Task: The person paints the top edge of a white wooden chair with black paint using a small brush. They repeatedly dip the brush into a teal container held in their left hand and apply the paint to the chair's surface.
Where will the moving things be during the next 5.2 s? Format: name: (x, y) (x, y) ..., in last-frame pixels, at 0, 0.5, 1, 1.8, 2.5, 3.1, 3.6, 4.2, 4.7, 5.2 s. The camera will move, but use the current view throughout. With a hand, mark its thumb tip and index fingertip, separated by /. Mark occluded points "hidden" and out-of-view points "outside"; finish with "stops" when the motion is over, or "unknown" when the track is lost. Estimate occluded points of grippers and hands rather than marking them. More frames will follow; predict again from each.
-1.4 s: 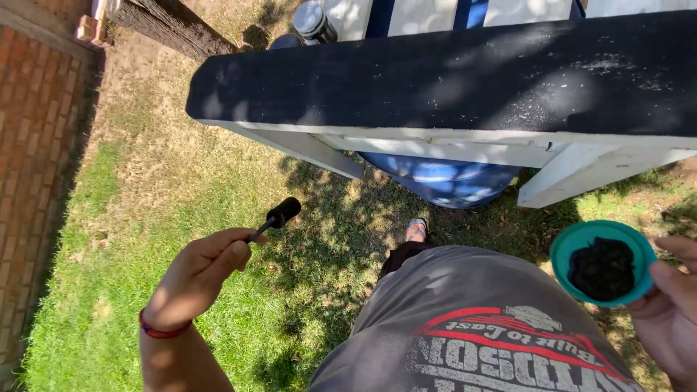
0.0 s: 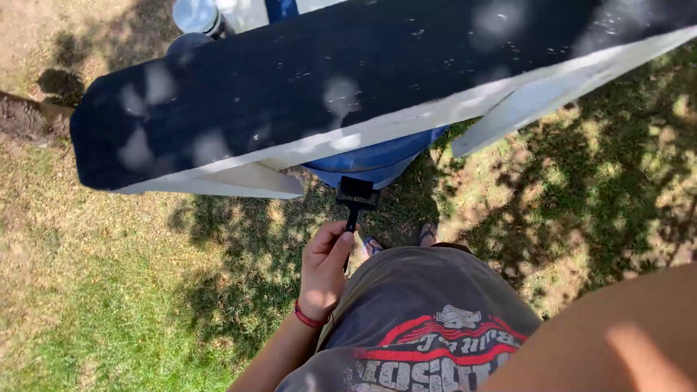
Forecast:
small black paint roller: (354, 211) (365, 203) (372, 201) (398, 138) (455, 153) (487, 231) (577, 186) outside outside hidden
teal paint container: hidden hidden hidden hidden (370, 180) (426, 244) (422, 239) (422, 243) (415, 242) (414, 245)
left hand: (346, 233)/(357, 228) (372, 226)/(373, 217) (390, 220)/(386, 236) (360, 138)/(349, 154) (380, 216)/(358, 141) (386, 274)/(450, 187) (380, 271)/(450, 185) (384, 263)/(450, 194) (373, 260)/(437, 188) (373, 265)/(442, 196)

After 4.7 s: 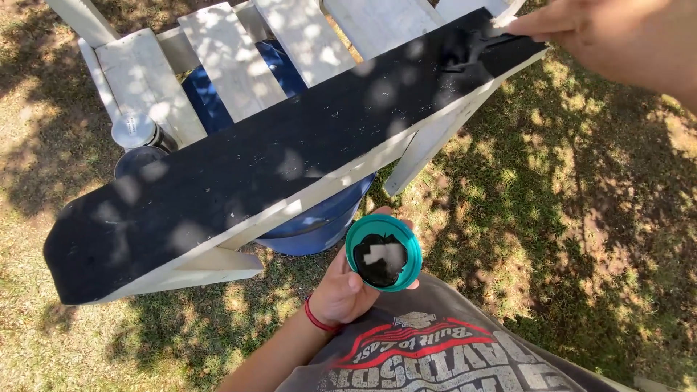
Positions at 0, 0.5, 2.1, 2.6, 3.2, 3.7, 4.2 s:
small black paint roller: (492, 41) hidden hidden hidden (449, 29) (551, 34) (554, 27)
teal paint container: (383, 253) (384, 255) (382, 260) (379, 259) (374, 262) (372, 263) (395, 251)
left hand: (356, 275)/(386, 208) (358, 278)/(392, 212) (357, 283)/(389, 216) (355, 282)/(385, 215) (350, 288)/(382, 216) (348, 290)/(381, 220) (373, 278)/(397, 211)

